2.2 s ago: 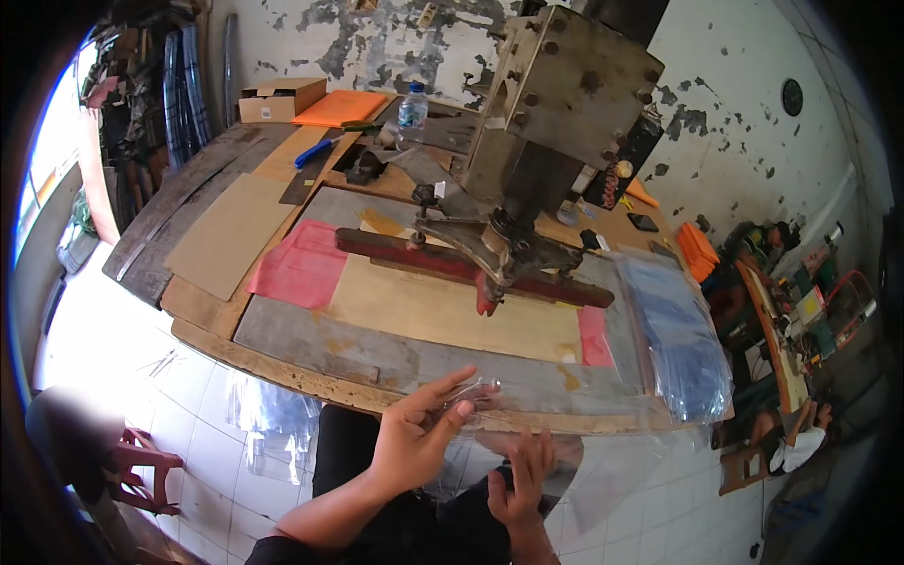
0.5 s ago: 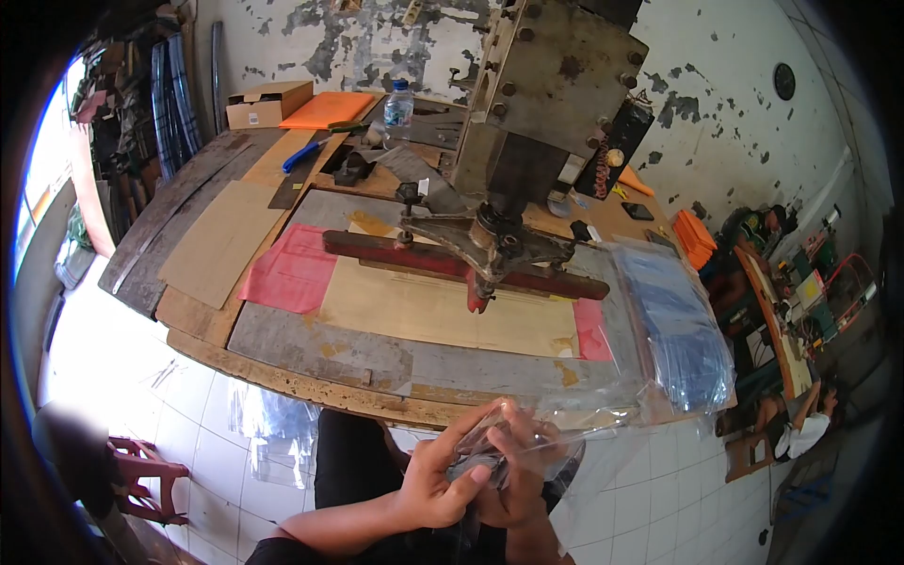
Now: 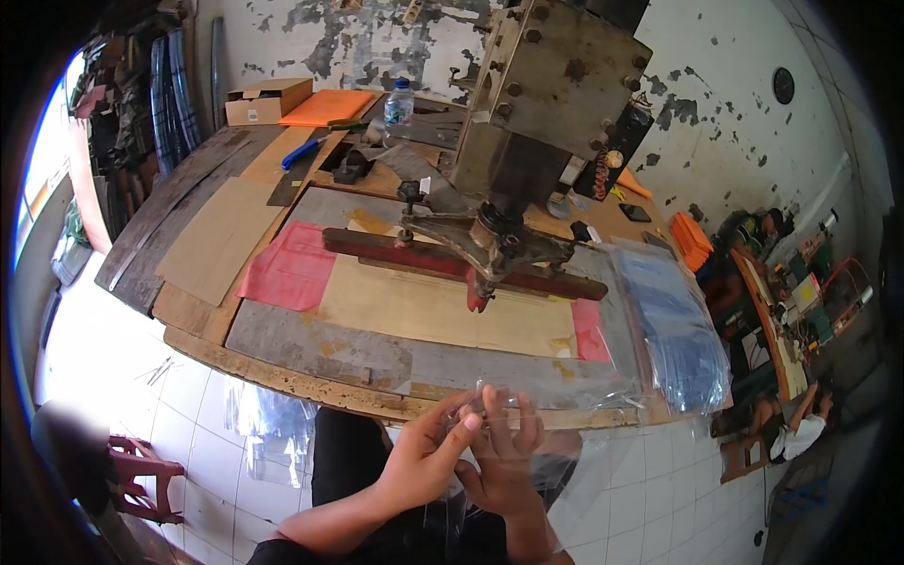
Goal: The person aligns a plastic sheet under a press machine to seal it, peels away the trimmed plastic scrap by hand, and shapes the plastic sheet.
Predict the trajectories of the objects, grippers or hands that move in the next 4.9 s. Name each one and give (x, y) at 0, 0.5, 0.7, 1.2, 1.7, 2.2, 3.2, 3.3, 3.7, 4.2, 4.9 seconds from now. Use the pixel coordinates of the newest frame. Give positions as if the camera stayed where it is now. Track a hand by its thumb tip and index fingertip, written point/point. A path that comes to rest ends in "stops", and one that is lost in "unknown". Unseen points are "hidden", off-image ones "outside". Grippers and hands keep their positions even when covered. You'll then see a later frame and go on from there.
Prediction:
clear plastic sheet: (530, 445) (510, 443) (515, 443) (517, 483) (507, 487) (495, 488) (522, 484) (522, 482) (501, 462) (479, 467) (463, 461)
left hand: (477, 423)/(481, 394) (392, 402)/(413, 386) (391, 425)/(374, 377) (467, 527)/(507, 460) (481, 522)/(508, 463) (474, 497)/(478, 474) (509, 481)/(518, 429) (505, 475)/(512, 435) (483, 435)/(478, 422) (465, 398)/(449, 391) (454, 413)/(446, 381)
right hand: (452, 459)/(458, 412) (568, 474)/(618, 417) (569, 483)/(617, 425) (470, 509)/(484, 472) (443, 507)/(438, 462) (453, 498)/(433, 458) (512, 496)/(470, 447) (511, 492)/(464, 447) (501, 492)/(438, 483) (567, 494)/(598, 447) (513, 453)/(511, 434)

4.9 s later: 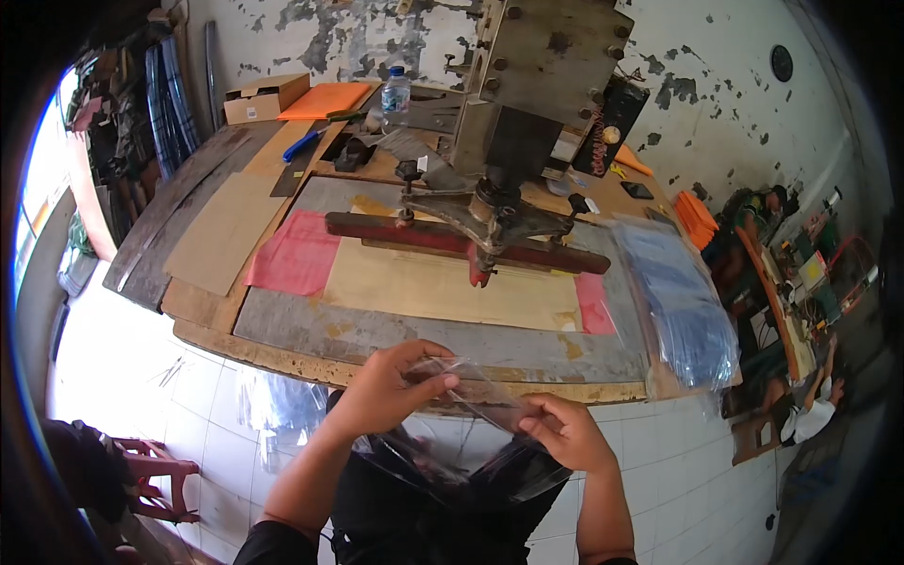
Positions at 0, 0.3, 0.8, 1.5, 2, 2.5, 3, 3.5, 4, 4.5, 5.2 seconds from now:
clear plastic sheet: (469, 435) (470, 427) (475, 434) (465, 394) (467, 400) (516, 422) (526, 433) (522, 435) (502, 445) (484, 453) (516, 449)
left hand: (457, 384)/(449, 354) (487, 409)/(481, 365) (486, 409)/(491, 385) (396, 334)/(399, 332) (405, 343)/(408, 333) (480, 411)/(467, 367) (488, 420)/(489, 379) (493, 426)/(502, 373) (493, 409)/(497, 389) (482, 415)/(490, 397) (475, 426)/(497, 400)
right hand: (520, 427)/(517, 408) (495, 400)/(502, 380) (512, 406)/(524, 388) (621, 426)/(627, 405) (580, 446)/(547, 424) (531, 436)/(488, 393) (545, 443)/(499, 393) (558, 437)/(480, 400) (541, 431)/(464, 409) (511, 432)/(428, 426) (518, 461)/(478, 417)

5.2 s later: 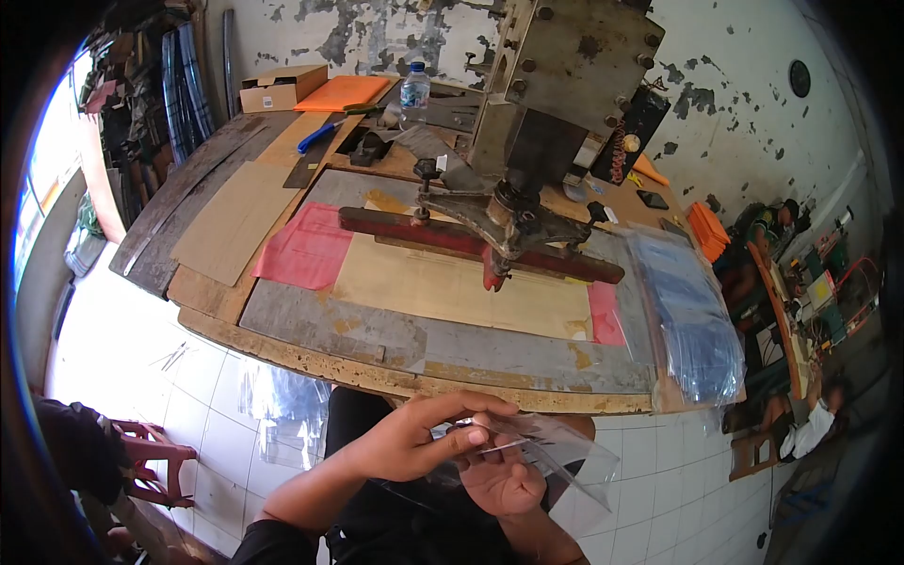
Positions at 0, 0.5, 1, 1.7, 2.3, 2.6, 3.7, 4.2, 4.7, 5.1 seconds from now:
clear plastic sheet: (523, 459) (523, 459) (481, 435) (486, 453) (496, 451) (502, 442) (478, 422) (478, 419) (472, 404) (471, 407)
left hand: (484, 435)/(507, 410) (481, 431)/(490, 412) (453, 384)/(452, 375) (496, 434)/(494, 414) (494, 430)/(494, 418) (473, 423)/(470, 390) (430, 363)/(434, 345) (427, 359)/(433, 338) (411, 354)/(432, 342) (420, 366)/(436, 361)
right hand: (523, 470)/(486, 425) (527, 466)/(511, 434) (548, 479)/(508, 479) (500, 451)/(521, 413) (528, 439)/(540, 419) (582, 407)/(584, 398) (558, 383)/(557, 376) (561, 360)/(562, 354) (567, 365)/(569, 361) (566, 368)/(569, 363)

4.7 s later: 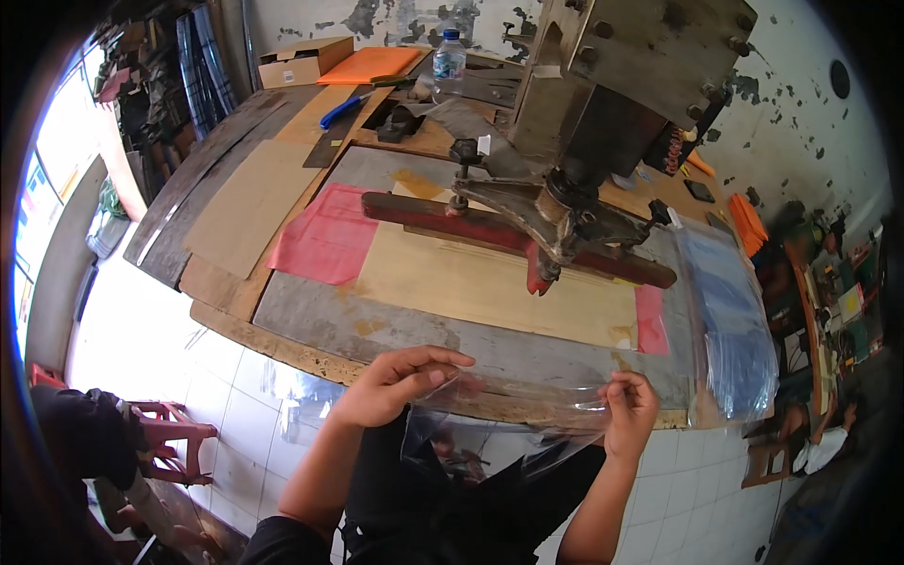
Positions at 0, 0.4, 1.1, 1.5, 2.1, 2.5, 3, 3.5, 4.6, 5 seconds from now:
clear plastic sheet: (506, 424) (504, 427) (507, 427) (509, 422) (509, 427) (506, 426) (502, 419) (502, 414) (516, 422) (482, 452)
left hand: (441, 371)/(465, 355) (451, 383)/(469, 378) (453, 389)/(464, 376) (458, 382)/(464, 381) (455, 369)/(464, 372) (454, 373)/(464, 362) (451, 369)/(463, 362) (447, 365)/(465, 359) (469, 392)/(469, 376) (518, 443)/(512, 428)
right hand: (611, 383)/(613, 377) (610, 387)/(612, 379) (607, 387)/(611, 379) (609, 385)/(614, 377) (609, 384)/(613, 364) (615, 384)/(619, 373) (615, 385)/(620, 374) (614, 385)/(621, 372) (614, 390)/(617, 376) (520, 445)/(535, 427)

